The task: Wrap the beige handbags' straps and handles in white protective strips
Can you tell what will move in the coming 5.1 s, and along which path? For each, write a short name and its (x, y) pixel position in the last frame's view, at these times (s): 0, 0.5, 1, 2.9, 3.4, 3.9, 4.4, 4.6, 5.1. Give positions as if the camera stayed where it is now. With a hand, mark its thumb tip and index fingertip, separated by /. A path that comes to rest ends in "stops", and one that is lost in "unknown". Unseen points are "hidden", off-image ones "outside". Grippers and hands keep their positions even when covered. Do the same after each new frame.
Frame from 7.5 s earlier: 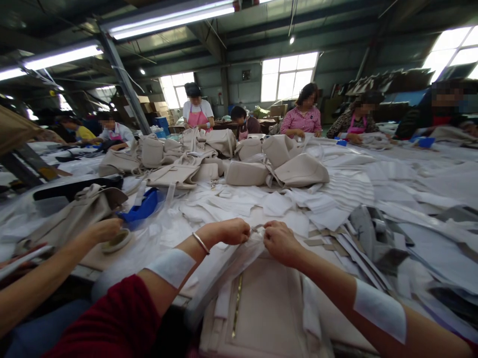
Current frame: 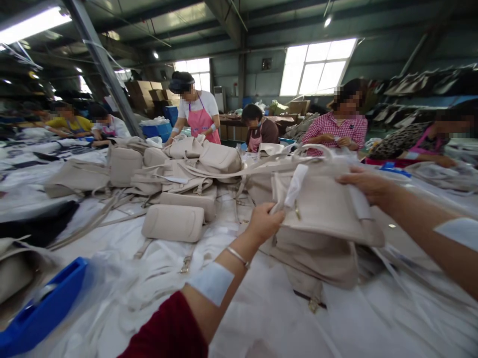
beige handbag with gold zipper: (323, 204) (351, 207) (355, 196) stops
beige handbag with gold zipper: (258, 185) (258, 185) (238, 192) hidden hidden hidden hidden hidden hidden
left hand: (283, 214)/(283, 216) (277, 258)/(278, 255) (245, 293)/(249, 272) unknown
right hand: (334, 182)/(330, 172) (314, 169)/(316, 162) (254, 182)/(263, 177) unknown

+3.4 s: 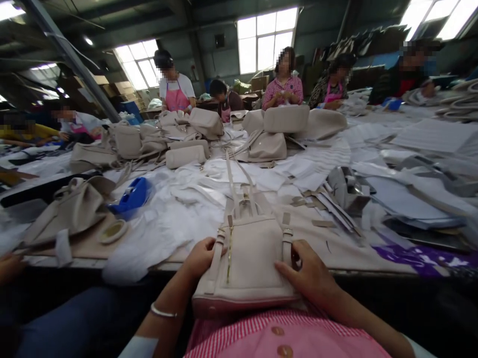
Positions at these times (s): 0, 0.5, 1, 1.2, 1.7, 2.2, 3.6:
beige handbag with gold zipper: (250, 259) (254, 244) (251, 239) (254, 238) (253, 220) (252, 223) (247, 243)
white protective sheet: hidden hidden hidden hidden hidden (288, 192) (290, 236)
left hand: (228, 248)/(224, 245) (282, 231)/(284, 236) (289, 213)/(286, 222) (297, 229)/(294, 237) (289, 224)/(288, 237) (283, 223)/(284, 226) (293, 225)/(299, 231)
right hand: (280, 262)/(288, 259) (284, 240)/(286, 253) (290, 230)/(290, 250) (292, 223)/(291, 234) (291, 203)/(288, 195) (297, 206)/(294, 204) (285, 216)/(295, 227)

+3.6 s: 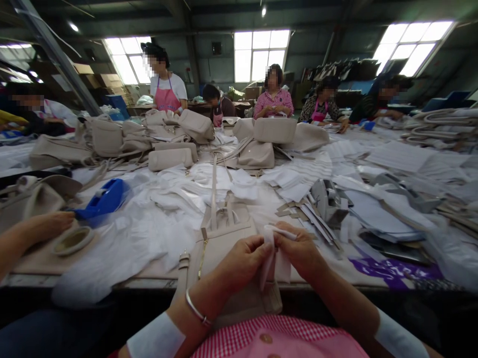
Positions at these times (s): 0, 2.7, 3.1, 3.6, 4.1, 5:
white protective sheet: (272, 255) (278, 252) (285, 254) (283, 253) (275, 247) (287, 254)
left hand: (275, 243)/(281, 249) (277, 255)/(277, 264) (279, 262)/(278, 265) (276, 262)/(278, 255) (277, 250)/(280, 258) (274, 263)/(278, 284)
right hand: (268, 233)/(278, 245) (337, 216)/(338, 222) (284, 253)/(292, 270) (281, 255)/(287, 273) (276, 249)/(284, 256) (293, 243)/(295, 249)

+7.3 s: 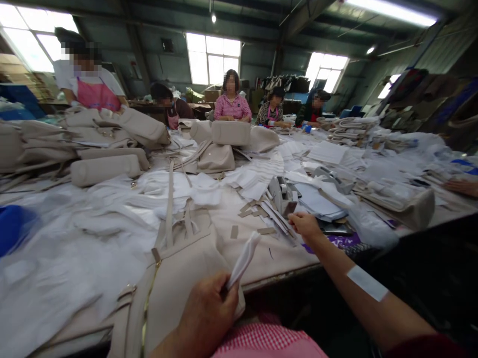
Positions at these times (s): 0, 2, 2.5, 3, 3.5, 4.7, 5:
beige handbag with gold zipper: (179, 283) (170, 290) (167, 298) (164, 306) (186, 302) (208, 286) (210, 267)
white protective sheet: (243, 259) (237, 247) (237, 254) (236, 263) (243, 258) (252, 261) (254, 261)
left hand: (235, 282)/(232, 298) (226, 279)/(235, 276) unknown

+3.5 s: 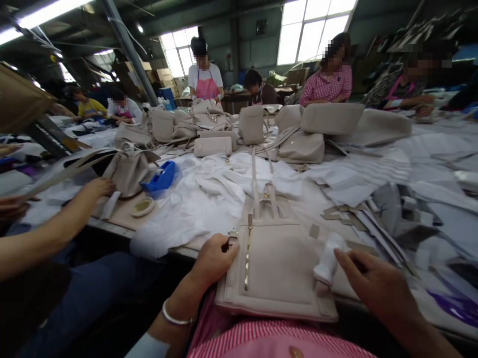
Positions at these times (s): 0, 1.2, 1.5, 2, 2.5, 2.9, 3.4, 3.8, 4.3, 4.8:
beige handbag with gold zipper: (278, 266) (313, 266) (310, 250) (308, 247) (306, 243) (296, 283) (286, 292) (290, 291) (290, 294) (292, 286)
white protective sheet: (328, 259) (339, 266) (343, 269) (343, 269) (343, 269) (343, 269) hidden hidden hidden hidden
white protective sheet: hidden hidden hidden (295, 181) (317, 163) (279, 240) (275, 234) (271, 244) (272, 240) (275, 240)
left hand: (236, 241)/(230, 252) (317, 258)/(303, 266) (299, 233)/(290, 250) unknown
right hand: (335, 257)/(343, 273) (295, 252)/(305, 248) (303, 202)/(300, 203) (297, 189)/(298, 185) (339, 158)/(334, 158) (285, 215)/(275, 210) (271, 234)/(266, 240) (271, 224)/(270, 232) (276, 223)/(280, 235) (284, 227)/(276, 219)

